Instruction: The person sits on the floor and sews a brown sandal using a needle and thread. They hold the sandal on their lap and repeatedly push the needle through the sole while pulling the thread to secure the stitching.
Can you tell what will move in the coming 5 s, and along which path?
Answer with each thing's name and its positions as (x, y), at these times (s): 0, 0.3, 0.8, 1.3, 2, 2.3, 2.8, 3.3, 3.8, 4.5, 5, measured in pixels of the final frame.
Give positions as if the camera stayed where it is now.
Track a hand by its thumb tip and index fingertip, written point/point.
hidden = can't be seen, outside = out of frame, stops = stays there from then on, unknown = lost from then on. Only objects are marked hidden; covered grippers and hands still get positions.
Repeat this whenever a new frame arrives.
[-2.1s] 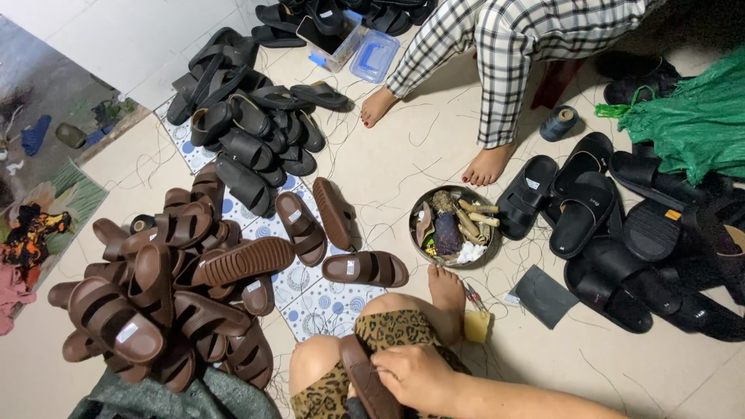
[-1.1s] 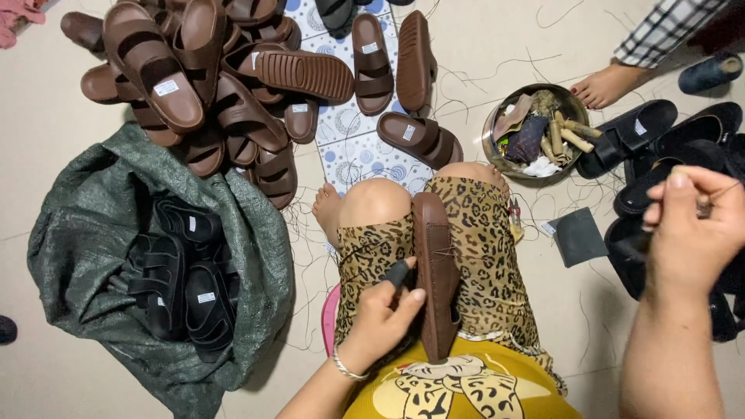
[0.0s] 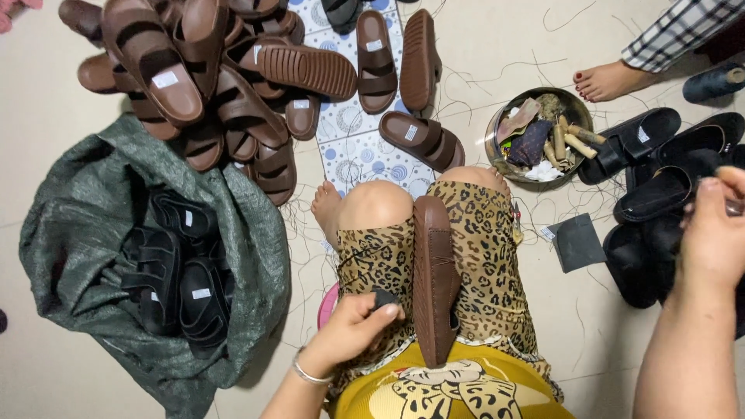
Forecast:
brown sandal: (435, 279) (435, 279) (435, 279) (436, 276) (433, 274) (440, 264) (444, 257) (436, 261) (448, 266) (445, 271) (440, 273)
sewing awl needle: (733, 206) (672, 217) (574, 236) (480, 253) (436, 240) (465, 239) (494, 245) (591, 220) (545, 230) (527, 248) (476, 262)
thin dark thread: (442, 261) (415, 244) (373, 220) (384, 223) (404, 228) (416, 231) (406, 235) (494, 220) (470, 240) (475, 246) (461, 259)
left hand: (397, 309)/(384, 323) (400, 214)/(417, 198) (302, 131)/(308, 148) (425, 279)/(415, 188) (434, 272)/(413, 204) (410, 263)/(418, 266) (388, 242)/(378, 230) (381, 242)/(366, 219) (470, 279)/(426, 222) (463, 283)/(428, 233) (455, 286)/(423, 264)
right hand: (701, 183)/(706, 178) (472, 287)/(464, 260) (508, 213)/(507, 227) (481, 276)/(451, 253) (439, 248)/(436, 229) (462, 252)/(456, 220) (502, 257)/(477, 219) (597, 241)/(575, 209) (520, 231)/(522, 233) (506, 246)/(503, 244) (476, 261)/(473, 253)

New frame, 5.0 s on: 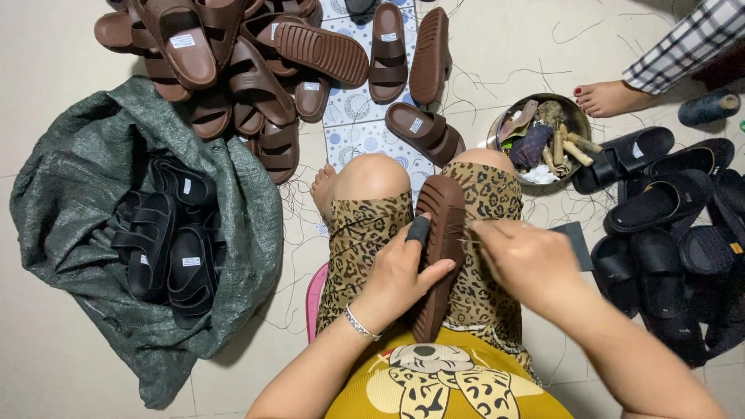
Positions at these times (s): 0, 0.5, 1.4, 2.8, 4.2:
brown sandal: (439, 257) (433, 262) (433, 262) (432, 251) (435, 232)
sewing awl needle: (477, 241) (689, 187) hidden (459, 208) (484, 223)
thin dark thread: (463, 236) (372, 228) (382, 170) (416, 204) (452, 229)
left hand: (455, 260)/(425, 237) (403, 260)/(390, 282) (340, 103)/(339, 120) (411, 219)/(400, 217) (456, 260)/(433, 271)
right hand: (478, 239)/(475, 232) (658, 170)/(659, 158) (523, 173)/(520, 189) (451, 215)/(444, 190) (464, 231)/(452, 232)

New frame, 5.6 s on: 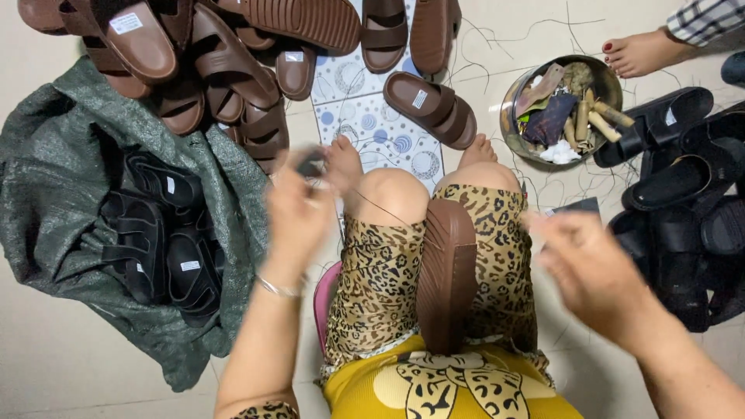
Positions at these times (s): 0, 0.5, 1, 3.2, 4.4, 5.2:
left hand: (336, 184)/(333, 163) (449, 285)/(441, 207) (451, 272)/(435, 226) (280, 206)/(270, 182) (370, 234)/(360, 205) (464, 269)/(441, 229)
right hand: (544, 257)/(529, 217) (502, 286)/(471, 256) (468, 255)/(463, 231) outside (530, 266)/(509, 233) (500, 260)/(493, 241)

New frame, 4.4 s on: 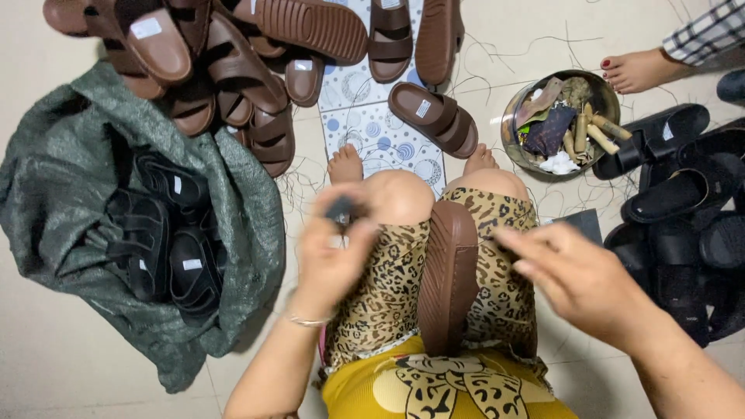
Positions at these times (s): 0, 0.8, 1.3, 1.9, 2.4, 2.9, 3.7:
sewing awl needle: hidden hidden (499, 237) (557, 264) (537, 262) (520, 259) (642, 188)
thin dark thread: hidden hidden (433, 238) (487, 250) (481, 249) (473, 255) hidden
left hand: (375, 224)/(366, 196) (466, 264)/(445, 224) (427, 262)/(438, 256) (408, 224)/(405, 206) (370, 232)/(366, 237) (459, 303)/(454, 290) (360, 270)/(367, 260)
right hand: (531, 262)/(511, 229) (501, 255)/(495, 236) (497, 253)/(498, 217) (536, 276)/(521, 268) (544, 218)/(538, 215) (500, 268)/(488, 224) (610, 187)/(617, 165)

